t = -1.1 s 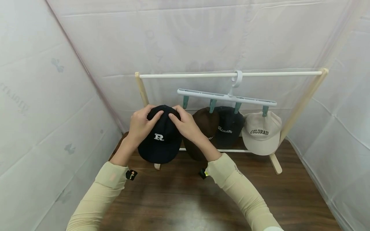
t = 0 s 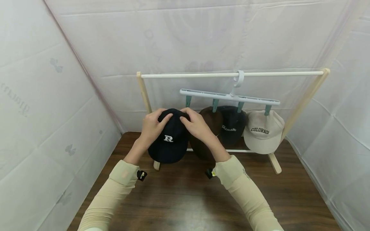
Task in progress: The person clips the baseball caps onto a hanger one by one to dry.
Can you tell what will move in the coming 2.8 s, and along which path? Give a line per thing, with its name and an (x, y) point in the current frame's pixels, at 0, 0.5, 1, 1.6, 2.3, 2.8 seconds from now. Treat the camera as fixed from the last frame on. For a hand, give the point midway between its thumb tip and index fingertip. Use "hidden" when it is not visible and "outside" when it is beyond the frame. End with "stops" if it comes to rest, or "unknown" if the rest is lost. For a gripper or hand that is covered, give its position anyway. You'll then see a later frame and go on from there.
right hand: (175, 114) (187, 107) (188, 103) (186, 97) (183, 94) (182, 95)

